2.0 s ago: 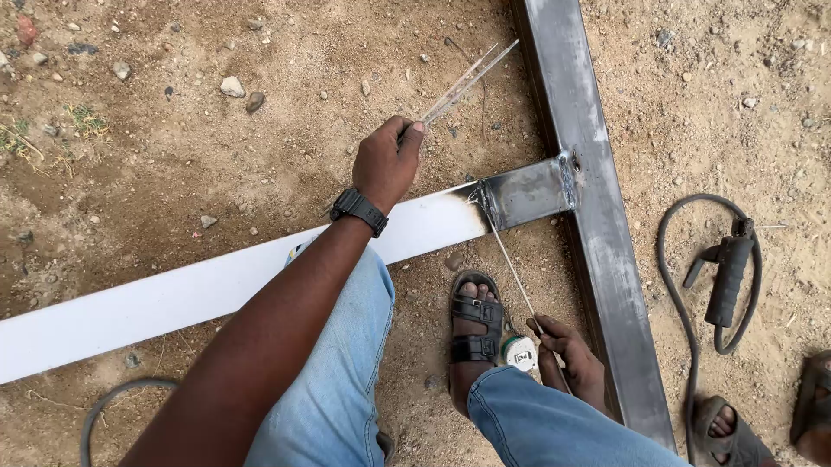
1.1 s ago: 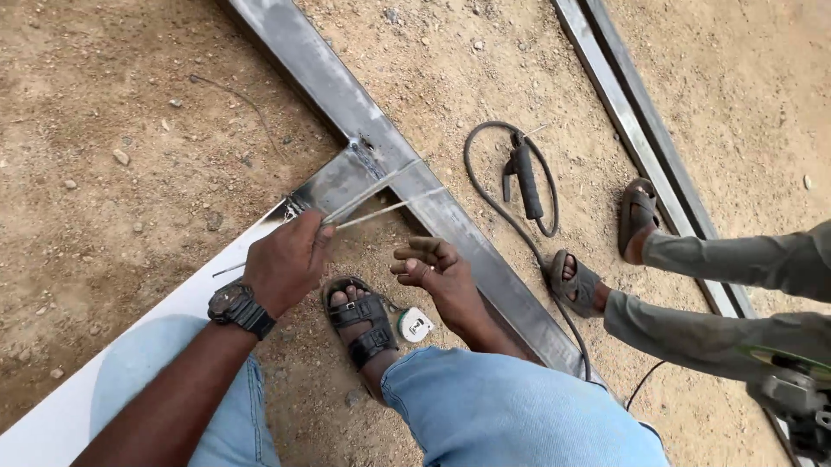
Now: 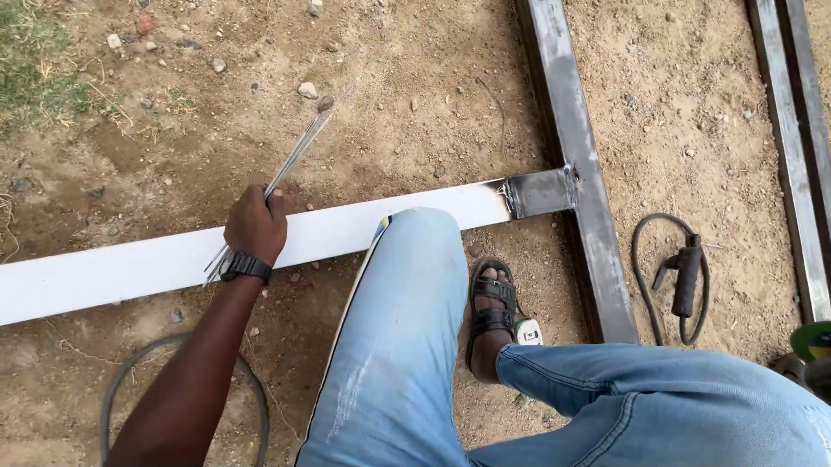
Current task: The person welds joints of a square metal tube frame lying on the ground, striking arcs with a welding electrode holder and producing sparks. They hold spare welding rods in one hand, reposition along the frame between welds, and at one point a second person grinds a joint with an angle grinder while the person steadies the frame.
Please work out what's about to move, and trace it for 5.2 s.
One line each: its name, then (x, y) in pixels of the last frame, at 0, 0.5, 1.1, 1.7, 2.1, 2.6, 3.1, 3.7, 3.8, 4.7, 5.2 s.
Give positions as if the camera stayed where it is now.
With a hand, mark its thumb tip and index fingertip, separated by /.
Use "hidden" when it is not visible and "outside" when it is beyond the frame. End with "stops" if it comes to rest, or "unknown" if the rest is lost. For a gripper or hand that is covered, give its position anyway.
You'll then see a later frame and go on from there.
bundle of welding rods: (271, 189) (261, 227) (409, 206) outside (632, 37) (546, 50) (533, 92) (533, 108) stops
red angle grinder with green disc: (752, 298) (627, 184) outside outside (604, 24) (523, 48) (524, 119) (525, 135) stops
left hand: (279, 188)/(268, 195) (270, 227)/(260, 228) (425, 231)/(403, 229) outside (654, 70)/(611, 57) (590, 51)/(543, 61) (587, 83)/(544, 101) (584, 98)/(547, 117) (582, 99)/(545, 117) (580, 102)/(546, 122) (573, 103)/(545, 122)

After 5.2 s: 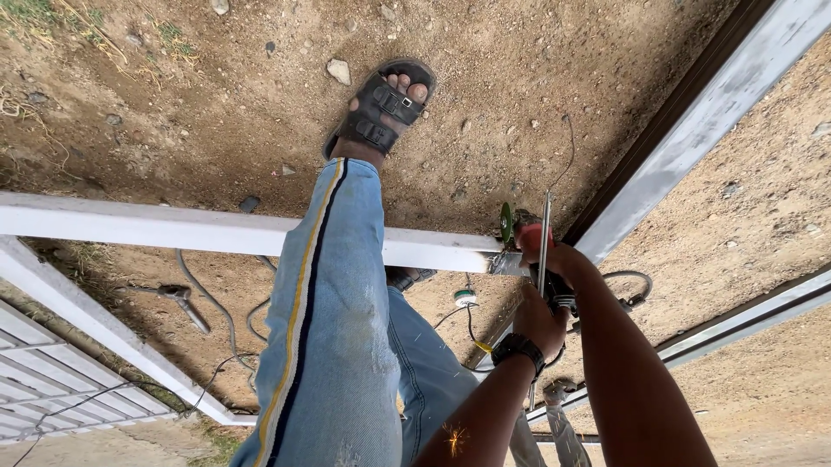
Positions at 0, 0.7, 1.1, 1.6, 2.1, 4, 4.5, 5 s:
bundle of welding rods: (541, 278) (538, 281) (578, 299) outside outside (366, 219) stops
red angle grinder with green disc: (536, 246) (533, 245) (596, 248) (598, 426) outside hidden hidden hidden
left hand: (564, 310)/(537, 298) (560, 308)/(537, 297) (568, 332)/(557, 310) outside outside (382, 229)/(362, 211) (375, 231)/(357, 211) (384, 228)/(366, 204)
right hand: (522, 267)/(529, 267) (518, 264)/(524, 259) (579, 259)/(577, 252) (584, 421)/(561, 398) outside unknown

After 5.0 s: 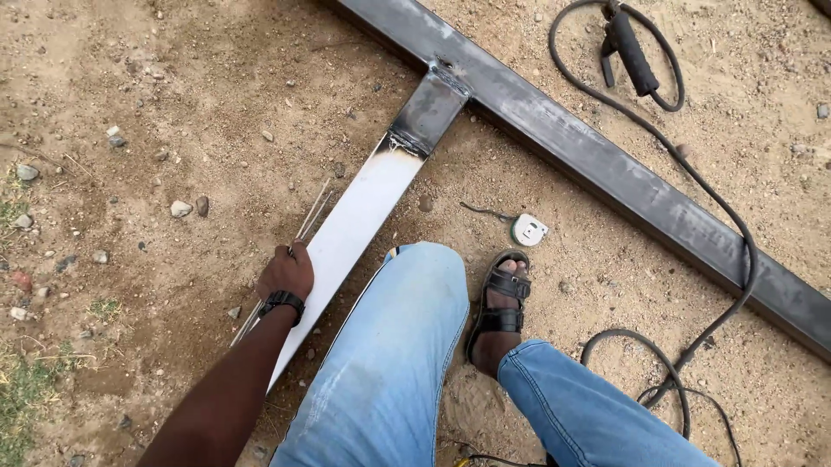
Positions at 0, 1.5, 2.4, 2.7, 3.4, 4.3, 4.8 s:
bundle of welding rods: (288, 252) (246, 340) (241, 346) (233, 340) (261, 281) stops
left hand: (297, 239)/(289, 253) (286, 282)/(286, 291) (288, 290)/(283, 295) (281, 280)/(270, 287) (275, 264)/(262, 279) (270, 276)/(264, 291) (272, 274)/(263, 288)

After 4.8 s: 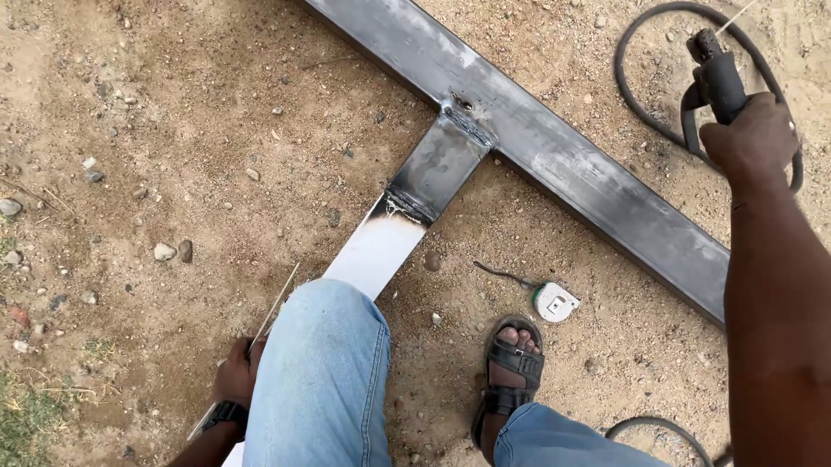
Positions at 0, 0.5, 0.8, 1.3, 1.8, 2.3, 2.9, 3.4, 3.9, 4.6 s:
bundle of welding rods: (256, 337) hidden hidden hidden hidden (296, 261) (297, 258) (264, 319) (251, 351) (258, 341)
black electrode holder with cable: (722, 88) (818, 355) (612, 409) (559, 357) (531, 332) (513, 333) (514, 330) (593, 331) (748, 104) (687, 123)
right hand: (718, 144)/(763, 114) (767, 403)/(792, 352) (627, 423)/(603, 402) (536, 382)/(549, 356) (500, 357)/(522, 333) (476, 366)/(502, 336) (479, 369)/(508, 336) (543, 355)/(575, 337) (708, 125)/(736, 104) (367, 247)/(378, 256)

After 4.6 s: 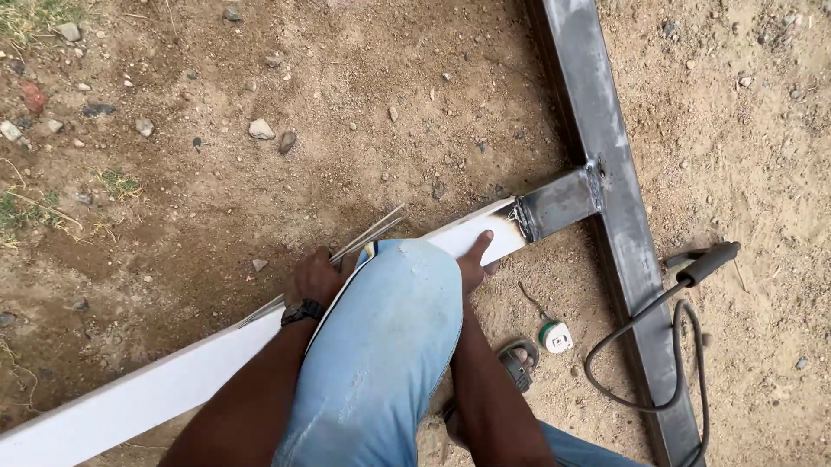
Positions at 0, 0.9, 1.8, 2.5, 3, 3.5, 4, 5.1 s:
bundle of welding rods: (332, 258) (303, 250) (328, 263) (326, 240) (361, 215) hidden hidden hidden
black electrode holder with cable: (708, 263) (708, 263) (708, 263) (701, 259) (770, 362) (578, 390) (545, 365) (533, 365)
left hand: (351, 254)/(327, 265) (327, 264)/(314, 261) (346, 266)/(322, 257) (321, 254)/(307, 252) (315, 258)/(300, 249) (282, 278)/(265, 266) (265, 279)/(249, 267) (283, 268)/(267, 258)
right hand: (488, 233)/(467, 239) (461, 238)/(438, 261) (718, 362)/(744, 360) (689, 253)/(681, 261) (721, 364)/(740, 369) (591, 409)/(559, 385) (534, 366)/(529, 354) (494, 385)/(529, 363)

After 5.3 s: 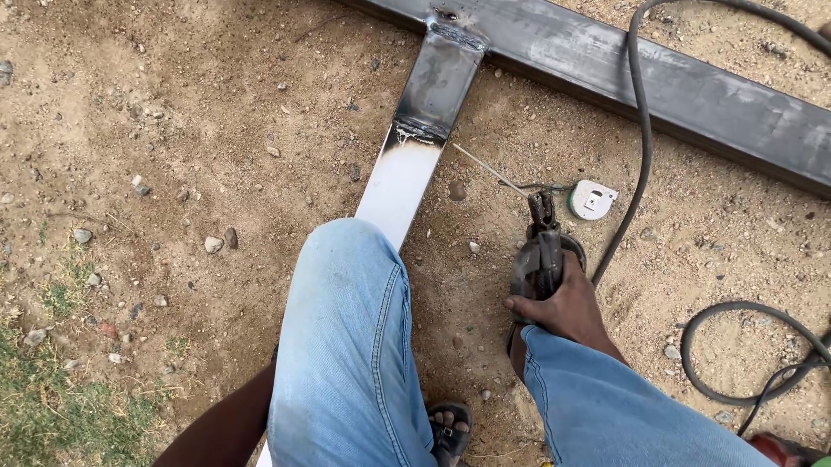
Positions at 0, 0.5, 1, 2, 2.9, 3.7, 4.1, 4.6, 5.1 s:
left hand: (319, 331)/(309, 330) (317, 339)/(307, 338) (317, 342)/(307, 341) (316, 344)/(306, 343) (314, 346)/(303, 346) stops

